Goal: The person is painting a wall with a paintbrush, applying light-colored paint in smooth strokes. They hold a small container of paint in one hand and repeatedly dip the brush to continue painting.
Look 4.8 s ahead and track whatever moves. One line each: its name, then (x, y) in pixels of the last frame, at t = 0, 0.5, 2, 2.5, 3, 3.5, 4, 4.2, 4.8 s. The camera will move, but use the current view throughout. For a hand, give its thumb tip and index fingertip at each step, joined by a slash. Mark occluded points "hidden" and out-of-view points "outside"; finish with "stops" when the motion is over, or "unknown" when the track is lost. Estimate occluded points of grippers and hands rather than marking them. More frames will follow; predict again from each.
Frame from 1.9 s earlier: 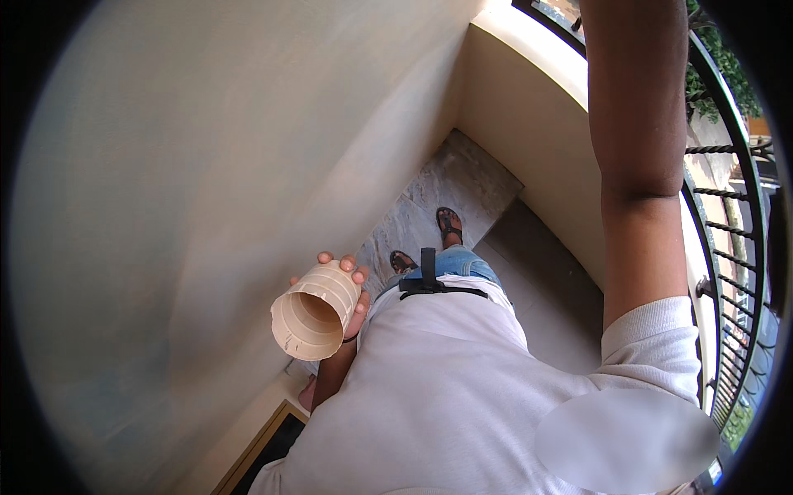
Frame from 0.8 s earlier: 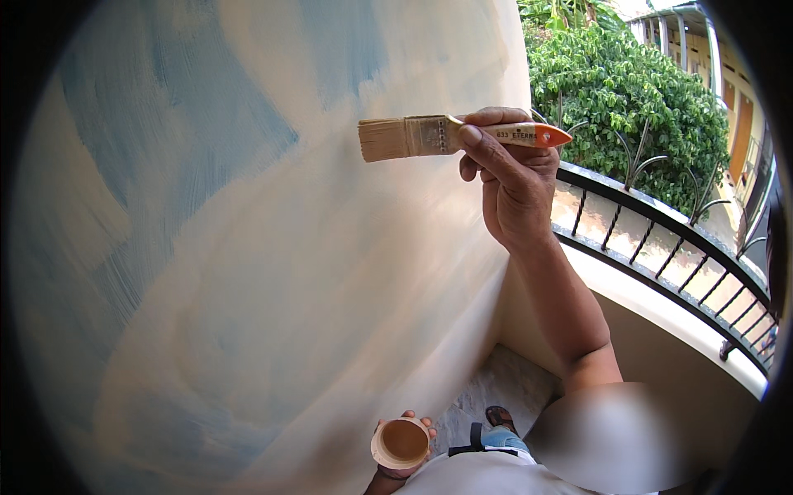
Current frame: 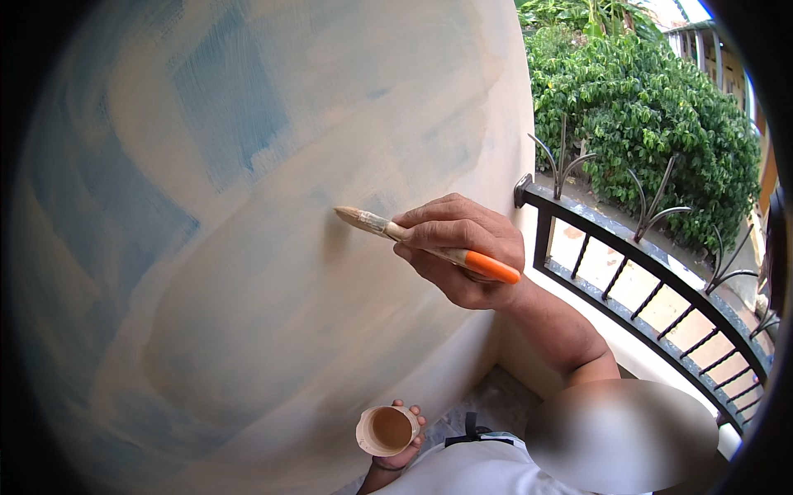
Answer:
small beige paint cup: (388, 431) (391, 435) (377, 446) (377, 443) (383, 437) (374, 443) (350, 461) (335, 468) (328, 475)
wooden paintbrush with orange tip: (409, 236) (484, 135) (414, 255) (392, 340) (409, 293) (456, 253) (387, 400) (381, 416) (355, 426)
left hand: (372, 418)/(398, 404) (373, 425)/(400, 409) (358, 436)/(383, 420) (361, 431)/(384, 417) (369, 421)/(396, 410) (364, 429)/(390, 418) (338, 448)/(364, 438) (323, 455)/(348, 446) (311, 460)/(334, 454)
right hand: (420, 215)/(424, 206) (471, 138)/(480, 131) (419, 263)/(426, 254) (396, 330)/(393, 326) (412, 299)/(411, 293) (442, 264)/(446, 259) (381, 406)/(387, 398) (378, 417)/(387, 411) (357, 428)/(364, 422)

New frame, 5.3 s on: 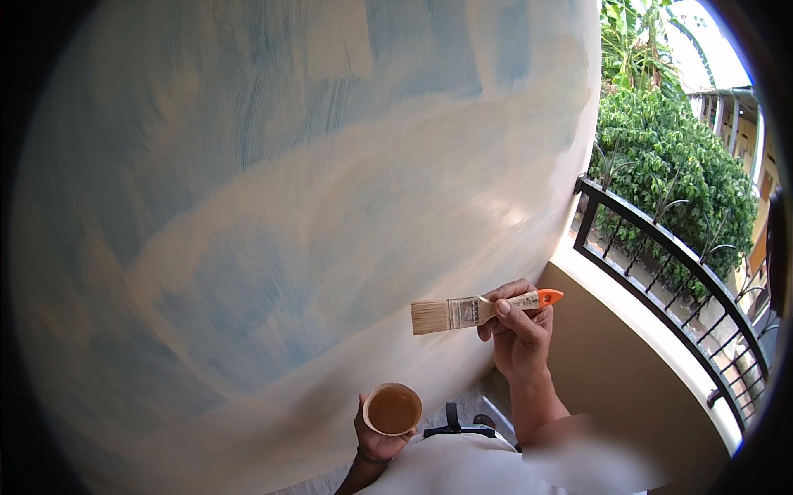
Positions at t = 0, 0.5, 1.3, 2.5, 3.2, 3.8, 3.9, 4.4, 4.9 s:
small beige paint cup: (392, 410) (422, 402) (416, 408) (401, 400) (404, 402) (394, 393) (400, 390) (404, 384) (406, 380)
wooden paintbrush with orange tip: (486, 309) (474, 358) (405, 394) (432, 361) (534, 131) (521, 30) (545, 28) (576, 27) outside
left hand: (360, 400)/(395, 392) (376, 386)/(412, 377) (367, 396)/(398, 386) (355, 394)/(392, 378) (366, 394)/(401, 384) (367, 391)/(395, 373) (369, 391)/(398, 371) (380, 388)/(407, 368) (419, 391)/(418, 369)
right hand: (502, 303)/(501, 298) (476, 364)/(488, 339) (416, 400)/(407, 390) (453, 333)/(451, 339) (580, 141)/(560, 146) (540, 31)/(543, 28) (555, 30)/(559, 28) (569, 22)/(576, 24) outside

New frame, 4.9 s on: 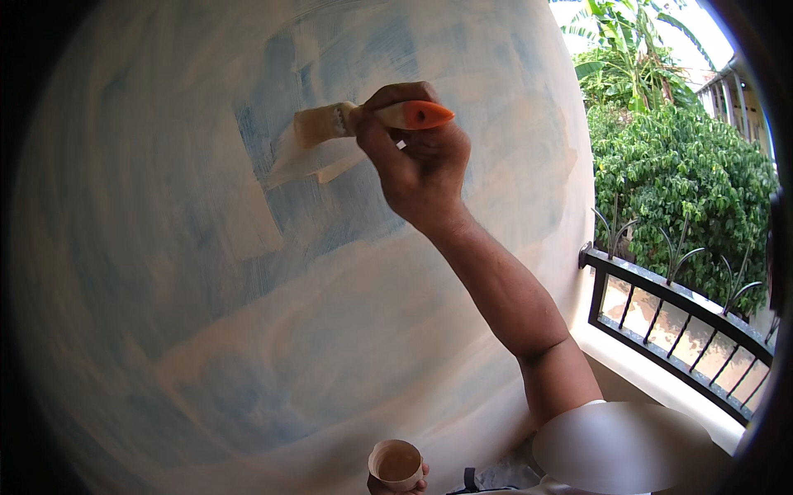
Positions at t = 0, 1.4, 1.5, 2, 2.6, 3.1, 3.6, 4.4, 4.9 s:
small beige paint cup: (395, 464) (410, 460) (409, 458) (412, 455) (406, 461) (407, 463) (407, 463) (415, 459) (416, 457)
wooden paintbrush with orange tip: (365, 119) (598, 76) (567, 78) (595, 94) (564, 58) (425, 65) (557, 46) (529, 27) (555, 41)
left hand: (404, 475)/(411, 455) (392, 457)/(418, 444) (392, 455)/(420, 444) (396, 451)/(424, 440) (428, 467)/(429, 448) (429, 469)/(428, 450) (426, 469)/(426, 451) (430, 464)/(433, 449) (440, 463)/(438, 446)
right hand: (360, 123)/(365, 116) (590, 68)/(593, 66) (563, 75)/(566, 71) (591, 88)/(595, 87) (562, 51)/(565, 48) (424, 64)/(432, 59) (555, 39)/(560, 39) (535, 17)/(536, 16) (545, 36)/(553, 36)

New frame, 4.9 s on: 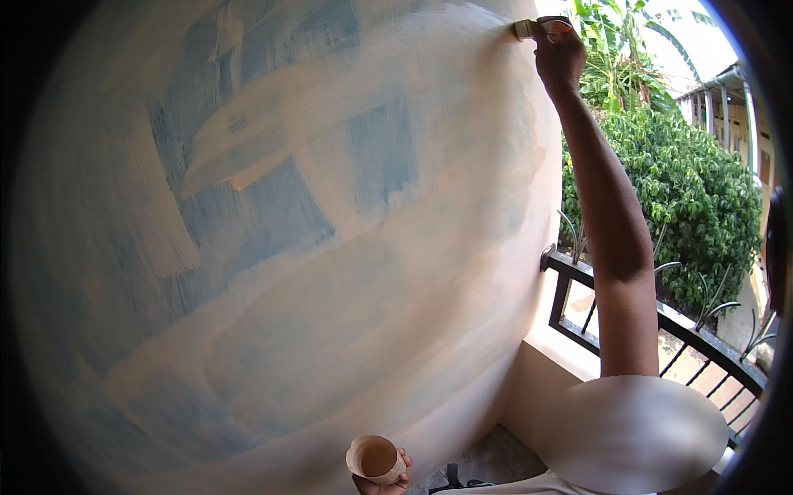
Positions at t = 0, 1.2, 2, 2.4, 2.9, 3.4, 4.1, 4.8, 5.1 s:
small beige paint cup: (374, 459) (349, 473) (348, 474) (349, 473) (364, 470) (381, 473) (431, 451) stops
wooden paintbrush with orange tip: (540, 28) (275, 237) (320, 109) (288, 235) (450, 123) (466, 372) (457, 430) (417, 439) (430, 435)
left hand: (398, 466)/(397, 447) (330, 466)/(356, 458) (331, 470)/(356, 461) (331, 471)/(356, 460) (343, 467)/(369, 456) (354, 463)/(386, 455) (394, 429)/(425, 426) (390, 432)/(418, 429) (388, 434)/(417, 431)
right hand: (529, 22)/(539, 23) (285, 236)/(286, 218) (340, 108)/(339, 95) (305, 243)/(294, 246) (439, 138)/(439, 127) (485, 372)/(494, 364) (467, 433)/(475, 421) (420, 444)/(422, 434) (429, 437)/(435, 425)

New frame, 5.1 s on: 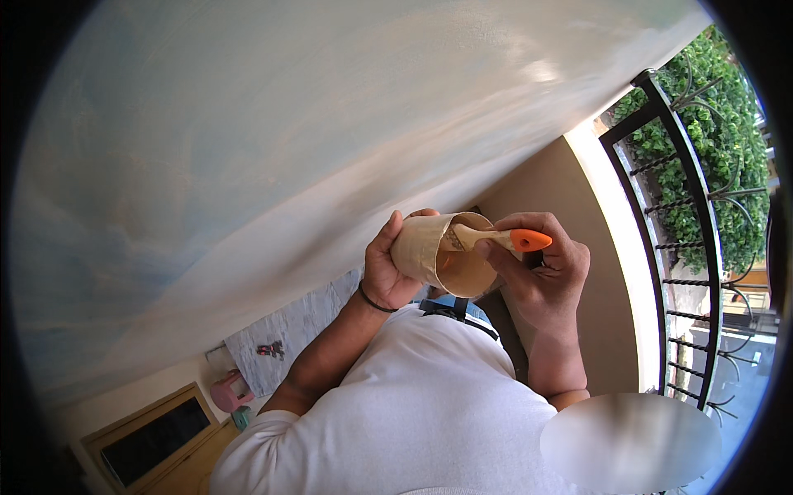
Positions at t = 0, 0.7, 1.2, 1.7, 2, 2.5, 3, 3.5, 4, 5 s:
small beige paint cup: (446, 254) (444, 253) (445, 253) (446, 250) (445, 249) (449, 249) (437, 242) (418, 220) (426, 228) (378, 258)
wooden paintbrush with orange tip: (487, 240) (474, 249) (509, 246) (525, 250) (518, 256) (531, 266) (527, 254) (519, 226) hidden hidden
left hand: (393, 211)/(436, 212) (397, 212)/(438, 215) (392, 213)/(435, 214) (393, 212)/(436, 213) (392, 210)/(436, 211) (391, 207)/(437, 209) (384, 206)/(435, 206) (378, 194)/(427, 190) (378, 202)/(432, 201) (336, 240)/(379, 234)
right hand: (483, 242)/(500, 226) (463, 254)/(485, 238) (511, 249)/(533, 229) (555, 256)/(560, 240) (548, 269)/(558, 254) (544, 271)/(553, 259) (557, 259)/(554, 245) (541, 223)/(540, 219) unknown

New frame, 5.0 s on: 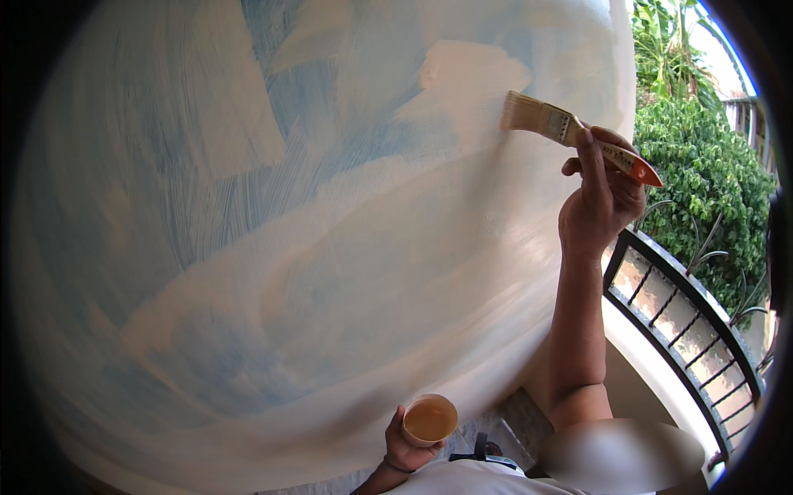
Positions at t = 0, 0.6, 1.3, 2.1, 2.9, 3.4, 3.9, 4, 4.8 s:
wooden paintbrush with orange tip: (577, 132) (582, 142) (619, 139) (631, 67) (571, 63) (586, 23) outside outside outside
right hand: (586, 137)/(593, 129) (587, 151)/(595, 145) (616, 142)/(625, 137) (636, 65)/(639, 60) (590, 66)/(590, 57) (599, 29)/(598, 24) outside outside outside

